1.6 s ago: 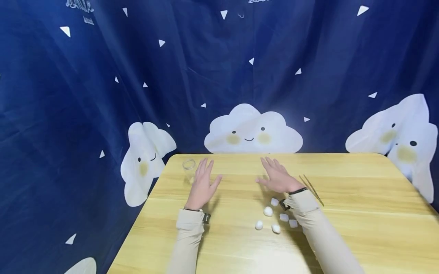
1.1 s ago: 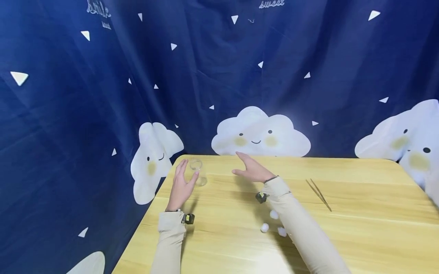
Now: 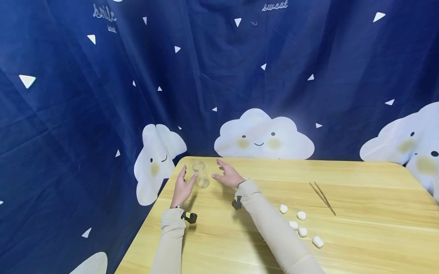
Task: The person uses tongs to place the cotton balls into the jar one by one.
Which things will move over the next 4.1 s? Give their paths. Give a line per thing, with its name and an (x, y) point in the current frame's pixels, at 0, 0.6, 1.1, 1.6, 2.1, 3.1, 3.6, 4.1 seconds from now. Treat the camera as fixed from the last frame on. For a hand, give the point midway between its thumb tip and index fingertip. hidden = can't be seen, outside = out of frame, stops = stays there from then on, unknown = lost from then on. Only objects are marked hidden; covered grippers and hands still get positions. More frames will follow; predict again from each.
clear plastic jar: (201, 174) (201, 174) (202, 175) (202, 176) (203, 176) (210, 178) (213, 178) (218, 179)
left hand: (189, 170) (194, 170) (195, 170) (196, 171) (197, 171) (204, 172) (208, 173) (212, 174)
right hand: (213, 167) (204, 170) (202, 169) (201, 169) (203, 169) (209, 171) (214, 172) (218, 173)

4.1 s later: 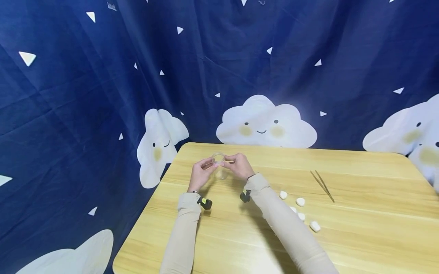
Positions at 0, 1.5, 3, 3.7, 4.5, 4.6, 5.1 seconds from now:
clear plastic jar: (220, 167) (231, 168) (244, 171) stops
left hand: (214, 162) (227, 163) (240, 166) (241, 162) stops
right hand: (220, 161) (233, 163) (246, 167) (247, 166) (248, 166) (251, 165) (277, 161)

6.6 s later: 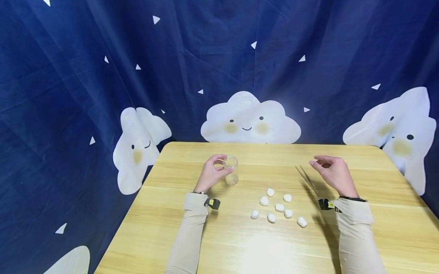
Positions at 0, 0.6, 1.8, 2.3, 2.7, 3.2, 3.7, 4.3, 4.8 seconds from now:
metal tweezers: (307, 180) (307, 180) (306, 178) (306, 178) (304, 175) (304, 170) (302, 167) (301, 165) (298, 167)
right hand: (312, 160) (313, 169) (306, 183) (307, 184) (306, 180) (304, 178) (304, 172) (303, 169) (300, 172)

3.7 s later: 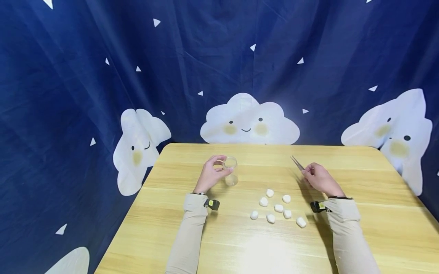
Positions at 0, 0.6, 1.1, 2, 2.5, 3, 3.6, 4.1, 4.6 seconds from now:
metal tweezers: (301, 167) (300, 166) (297, 167) (288, 179) (286, 183) (285, 186) (284, 189) stops
right hand: (303, 173) (302, 170) (299, 173) (290, 183) (288, 188) (287, 190) (287, 193) stops

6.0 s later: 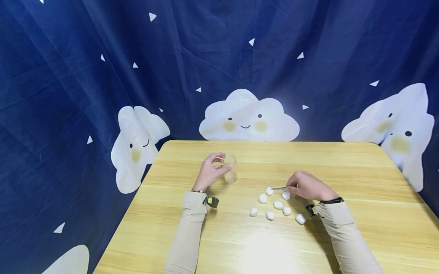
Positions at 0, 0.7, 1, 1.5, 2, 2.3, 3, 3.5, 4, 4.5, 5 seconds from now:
metal tweezers: (284, 188) (284, 186) (284, 185) (283, 182) (281, 177) (280, 173) (274, 162) (269, 157) (260, 153) (251, 152) (244, 153)
white cotton ball: (270, 190) (269, 188) (269, 187) (267, 184) (266, 179) (264, 175) (258, 165) (253, 158) (244, 155) (236, 154) (229, 155)
right hand: (287, 192) (290, 191) (290, 191) (287, 187) (286, 182) (285, 178) (280, 168) (273, 161) (264, 157) (255, 156) (247, 157)

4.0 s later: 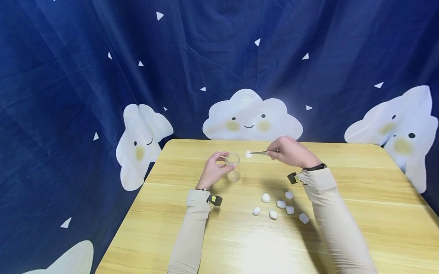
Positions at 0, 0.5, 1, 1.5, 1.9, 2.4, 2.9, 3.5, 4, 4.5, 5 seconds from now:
metal tweezers: (264, 152) (256, 151) (249, 153) (248, 153) (248, 152) (251, 152) (257, 153) (268, 158) (279, 166) (289, 174) (296, 181)
white cotton ball: (248, 154) (241, 153) (234, 154) (233, 154) (233, 173) stops
right hand: (268, 157) (259, 155) (252, 156) (251, 157) (251, 156) (254, 156) (261, 158) (272, 164) (283, 171) (293, 178) (300, 186)

